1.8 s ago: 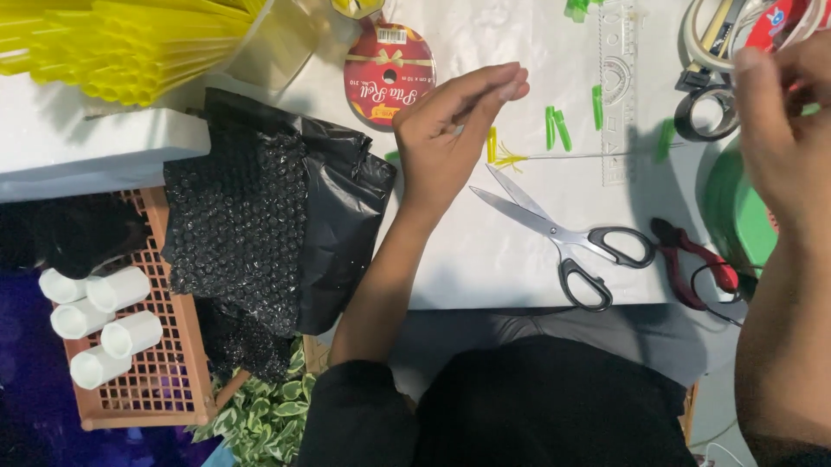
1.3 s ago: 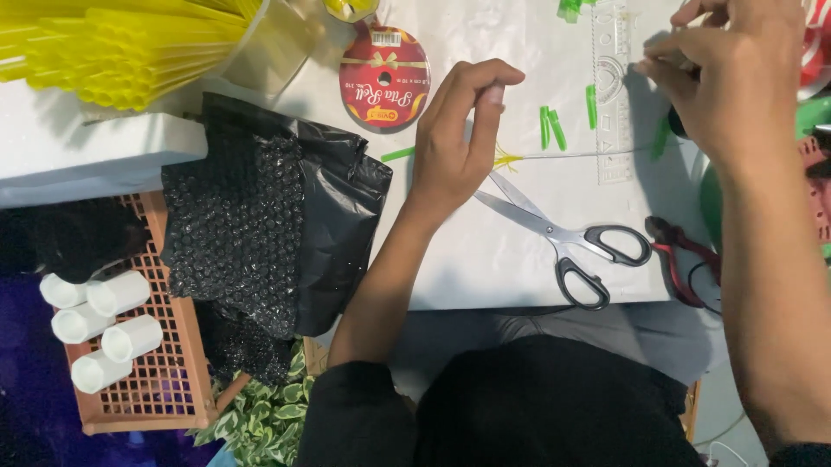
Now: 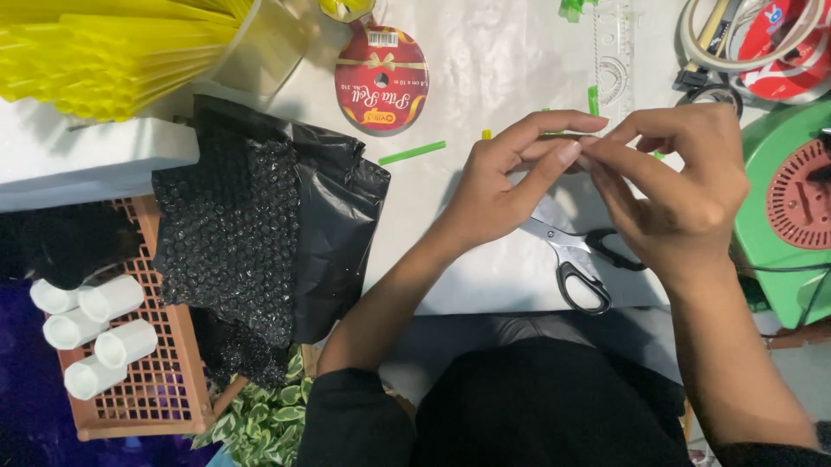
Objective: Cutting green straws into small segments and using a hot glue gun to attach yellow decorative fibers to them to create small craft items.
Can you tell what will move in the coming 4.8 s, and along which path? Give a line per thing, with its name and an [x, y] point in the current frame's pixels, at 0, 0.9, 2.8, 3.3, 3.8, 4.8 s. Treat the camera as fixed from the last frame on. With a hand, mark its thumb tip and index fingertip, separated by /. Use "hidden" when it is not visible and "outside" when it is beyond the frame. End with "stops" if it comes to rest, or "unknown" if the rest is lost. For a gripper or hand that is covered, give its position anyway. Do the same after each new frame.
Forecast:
left hand: [575, 154]/[598, 124] [585, 167]/[610, 137] [531, 109]/[516, 112] [479, 103]/[458, 86] [468, 126]/[486, 106] [444, 145]/[475, 143]
right hand: [586, 140]/[588, 141] [626, 122]/[629, 123] unknown

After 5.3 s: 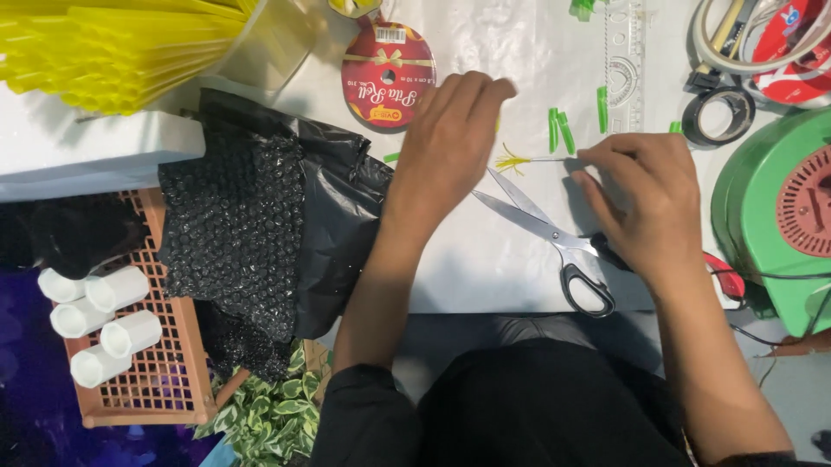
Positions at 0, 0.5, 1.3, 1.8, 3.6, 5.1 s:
short yellow straw piece: [499, 125] [513, 121] [538, 114] [578, 131] [512, 83] [504, 81]
thin wire stem with yellow fringe tip: [569, 160] [591, 157] [569, 167] [585, 169] stops
left hand: [477, 112]/[508, 94] [496, 97]/[525, 85] [533, 103]/[529, 90] [560, 125]/[572, 110] [482, 76]/[510, 67] [472, 77]/[500, 67]
right hand: [581, 166]/[584, 153] [684, 142]/[670, 141] [588, 172]/[581, 167] [611, 163]/[603, 152] outside [429, 464]/[444, 402]

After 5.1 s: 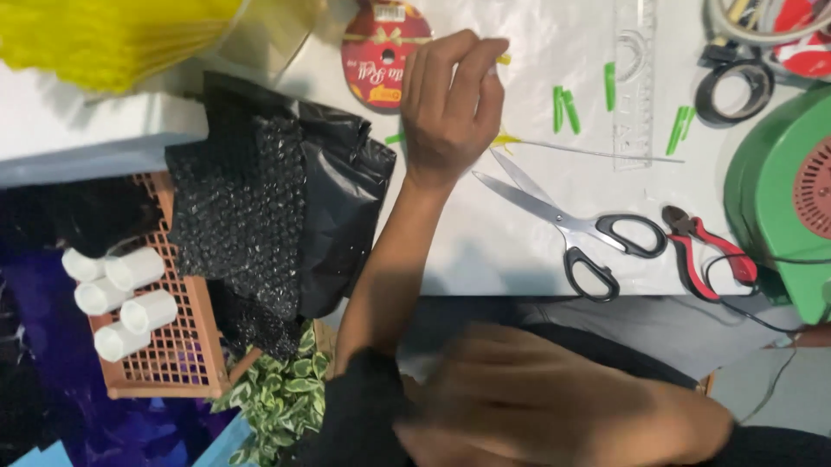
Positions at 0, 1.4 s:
short yellow straw piece: [504, 58] [624, 134]
left hand: [472, 55]/[500, 43] [599, 158]/[602, 142]
right hand: [427, 442]/[444, 383] [640, 116]/[650, 105]

